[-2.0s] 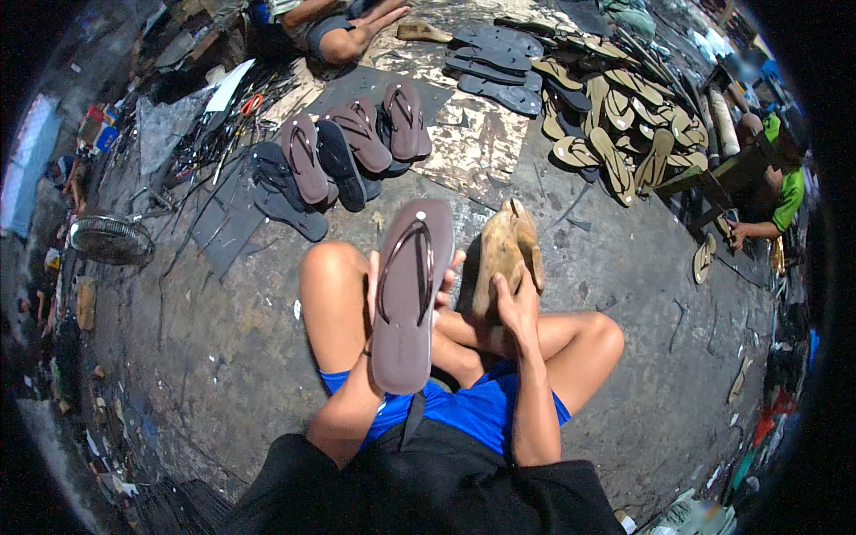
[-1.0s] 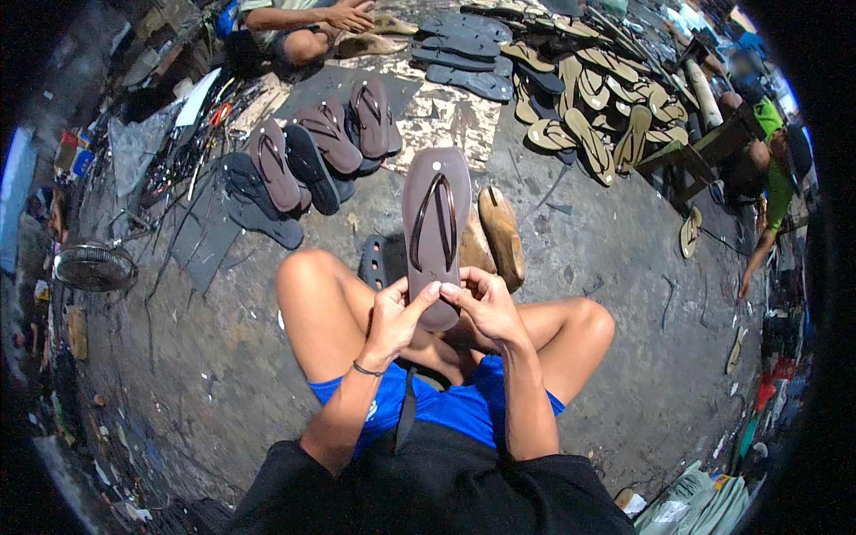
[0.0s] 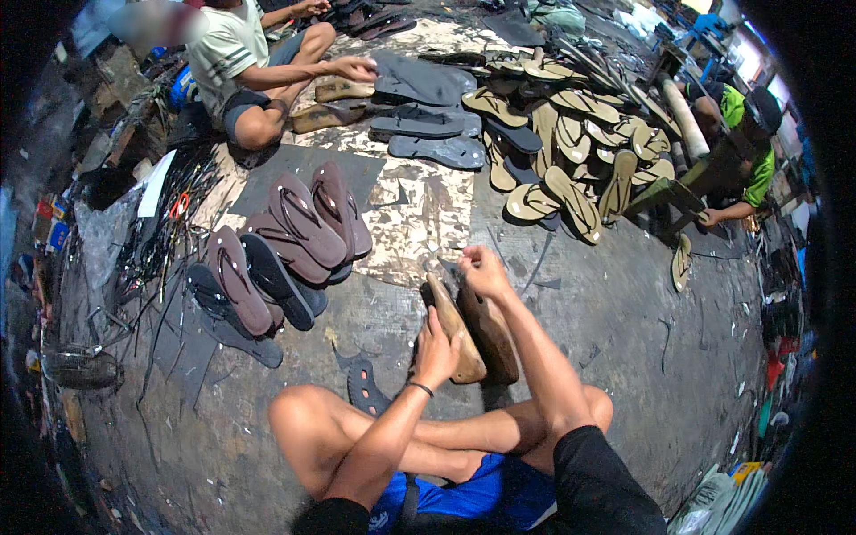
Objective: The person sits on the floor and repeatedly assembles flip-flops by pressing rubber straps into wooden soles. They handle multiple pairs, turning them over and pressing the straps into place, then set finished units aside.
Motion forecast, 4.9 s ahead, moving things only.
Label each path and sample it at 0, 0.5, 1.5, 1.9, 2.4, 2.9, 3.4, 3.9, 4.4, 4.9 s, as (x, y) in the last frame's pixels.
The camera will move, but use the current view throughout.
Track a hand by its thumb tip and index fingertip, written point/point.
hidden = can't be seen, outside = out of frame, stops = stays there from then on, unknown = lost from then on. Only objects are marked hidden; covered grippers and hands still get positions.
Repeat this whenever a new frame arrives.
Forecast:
mauve flip-flop with brown strap: (436, 151) (427, 148) (431, 335) (428, 522) (422, 525) (407, 503) (381, 462) (369, 458) (364, 455) (347, 463)
wooden shoe last: (491, 334) (491, 334) (491, 334) (491, 334) (491, 334) (491, 313) (498, 400) (401, 494) (402, 497) (414, 480)
left hand: (456, 333)/(427, 305) (471, 345)/(438, 317) (422, 376)/(435, 338) outside/(430, 497) outside/(421, 517) (413, 506)/(420, 477) (376, 449)/(402, 420) (333, 453)/(381, 426) (328, 459)/(374, 420) (344, 456)/(379, 426)
right hand: (460, 261)/(465, 253) (463, 148)/(471, 124) (477, 336)/(469, 319) (464, 534)/(443, 507) outside/(437, 518) (499, 348)/(517, 321) (532, 434)/(510, 416) outside/(443, 500) outside/(452, 505) (454, 512)/(459, 477)

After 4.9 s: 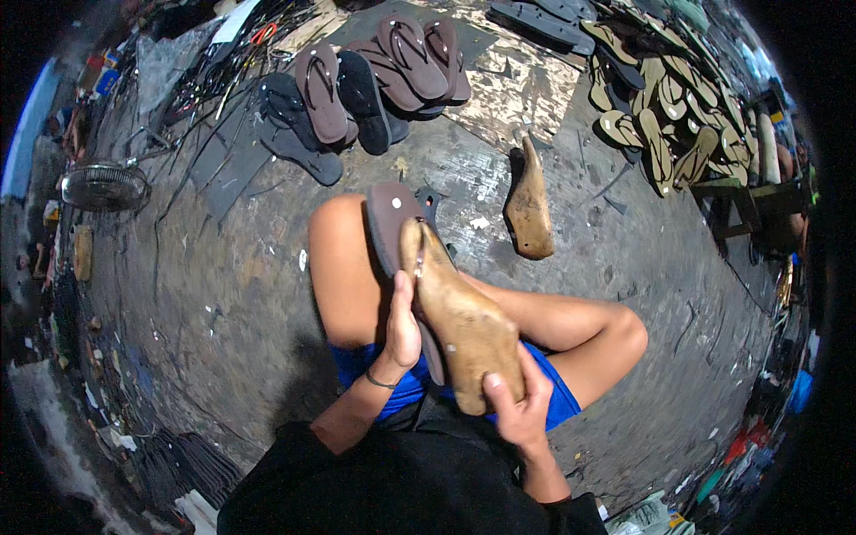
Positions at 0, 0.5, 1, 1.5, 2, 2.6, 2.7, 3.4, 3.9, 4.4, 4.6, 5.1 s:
mauve flip-flop with brown strap: (400, 274) (419, 230) (499, 280) (493, 307) (484, 308) (429, 298) (427, 299) (434, 290) (426, 303) (417, 301) (427, 295) (493, 238)
wooden shoe last: (461, 321) (511, 296) (506, 255) stops
left hand: (393, 273)/(437, 255) (421, 249)/(419, 227) (475, 337)/(475, 262) (463, 353)/(481, 288) (452, 336)/(476, 289) (454, 315)/(464, 284) (454, 311)/(464, 282) (448, 296)/(464, 270) (445, 288)/(462, 275) (426, 311)/(422, 294) (427, 302)/(423, 288) (471, 265)/(454, 218)
right hand: (489, 375)/(504, 337) (524, 331)/(541, 305) (547, 313)/(567, 276) (531, 332)/(538, 299) (531, 324)/(539, 300) (473, 314)/(479, 290) (473, 308)/(479, 287) (508, 293)/(510, 273) (473, 305)/(474, 290) (452, 311)/(456, 296) (469, 301)/(475, 284) (496, 261)/(544, 222)

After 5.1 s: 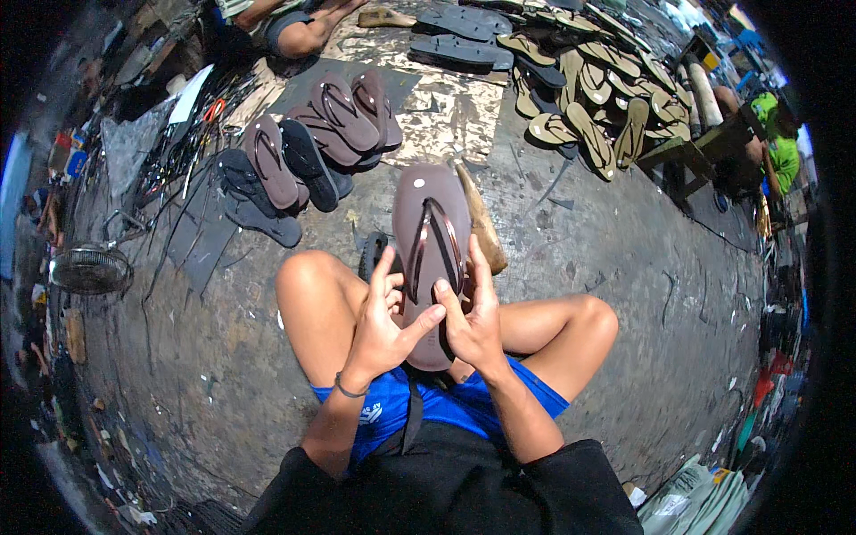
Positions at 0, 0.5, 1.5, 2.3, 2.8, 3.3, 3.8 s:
mauve flip-flop with brown strap: (431, 263) (346, 357) (333, 359) (428, 271) (418, 271) (365, 297) (367, 284)
wooden shoe last: (456, 277) (456, 277) (456, 277) (456, 277) (456, 277) (457, 292) (419, 344)
left hand: (414, 291)/(393, 254) (373, 313)/(397, 291) (376, 336)/(393, 308) (405, 324)/(417, 309) (386, 320)/(398, 300) (364, 289)/(376, 252) (335, 287)/(385, 259)
right hand: (440, 284)/(475, 237) (411, 366)/(400, 361) (403, 370)/(396, 362) (446, 298)/(450, 266) (436, 300)/(440, 269) (456, 313)/(479, 283) (446, 406)/(466, 364)

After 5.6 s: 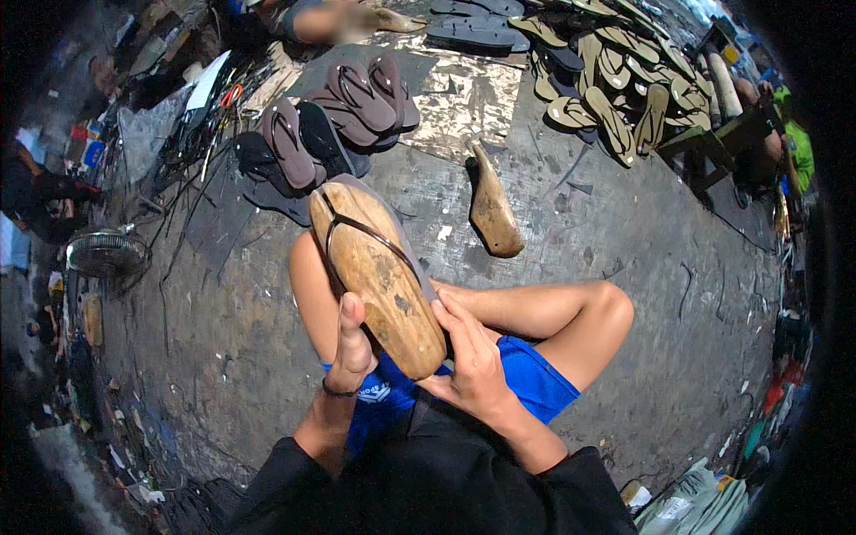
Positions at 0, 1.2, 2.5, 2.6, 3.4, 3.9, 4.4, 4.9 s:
mauve flip-flop with brown strap: (380, 274) (379, 265) (500, 299) (491, 295) (395, 258) (401, 256) (448, 249) (335, 100)
wooden shoe last: (379, 278) (389, 279) (531, 354) (501, 370) (436, 272) (464, 217) (446, 200) (446, 200)
left hand: (341, 301)/(384, 262) (434, 361)/(373, 262) (455, 389)/(455, 335) (449, 383)/(448, 326) (361, 223)/(416, 207) (339, 205)/(405, 181) (444, 259)/(448, 237) (429, 158)/(400, 136)
right hand: (419, 367)/(437, 304) (413, 399)/(453, 311) (525, 421)/(519, 317) (511, 406)/(515, 308) (430, 325)/(469, 266) (473, 233)/(494, 207) (457, 200)/(470, 170) (474, 189)/(483, 176)

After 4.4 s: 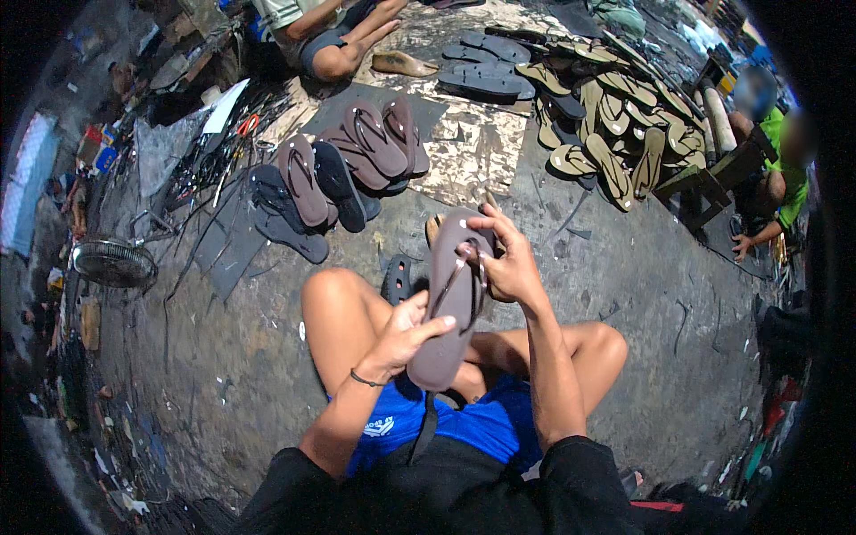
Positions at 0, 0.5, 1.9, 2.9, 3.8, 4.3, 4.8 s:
mauve flip-flop with brown strap: (451, 297) (352, 146) stops
mauve flip-flop with brown strap: hidden hidden (507, 36) (504, 206) (467, 345) (416, 395) (388, 350)
flip-flop with dark grey sole: (486, 83) (486, 83) (509, 30) (522, 214) (398, 214) stops
mauve flip-flop with brown strap: hidden hidden (489, 47) (493, 104) stops
left hand: (449, 307)/(453, 287) (437, 211)/(410, 187) (475, 265)/(475, 254) (512, 246)/(479, 184) (449, 363)/(466, 322) (411, 430)/(419, 391) (385, 350)/(382, 325)
right hand: (462, 252)/(475, 225) (478, 241)/(486, 228) (510, 66)/(512, 57) (557, 237)/(541, 198) (495, 385)/(540, 305) (450, 430)/(440, 390) (480, 264)/(482, 239)

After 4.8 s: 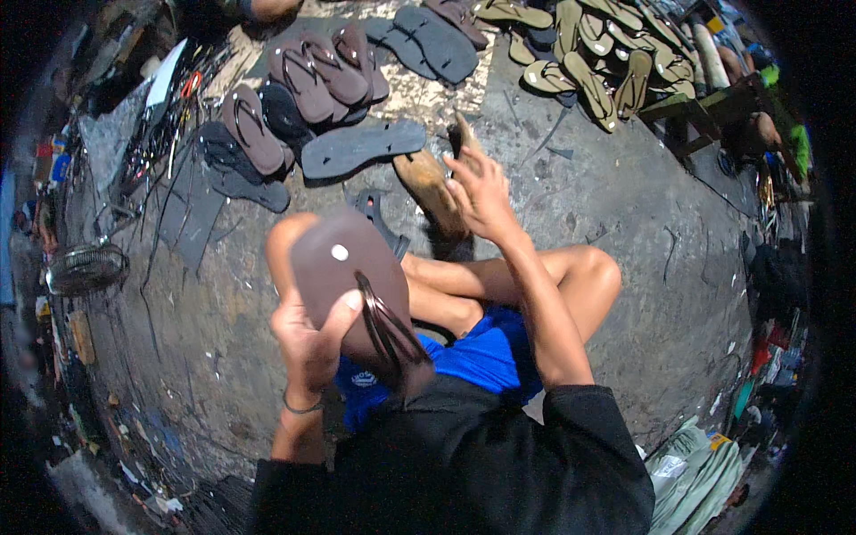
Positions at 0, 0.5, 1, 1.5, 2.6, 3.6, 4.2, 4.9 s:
wooden shoe last: (469, 147) (516, 163) (427, 334) (374, 301) (393, 238) (438, 320) (504, 371) (508, 335)
mauve flip-flop with brown strap: (361, 305) (399, 298) (342, 240) (373, 296) (387, 242) (440, 296) (476, 342) (486, 285)
left hand: (358, 306)/(351, 278) (403, 310)/(418, 274) (329, 234)/(363, 215) (330, 304)/(380, 276) (395, 241)/(380, 219) (406, 486)/(388, 296) (450, 378)/(440, 392) (419, 329)/(466, 331)
right hand: (453, 192)/(454, 164) (499, 180)/(523, 154) (515, 346)/(476, 318) (400, 359)/(417, 309) (397, 331)/(429, 263) (436, 372)/(431, 327) (558, 401)/(511, 333) (558, 402)/(505, 325)

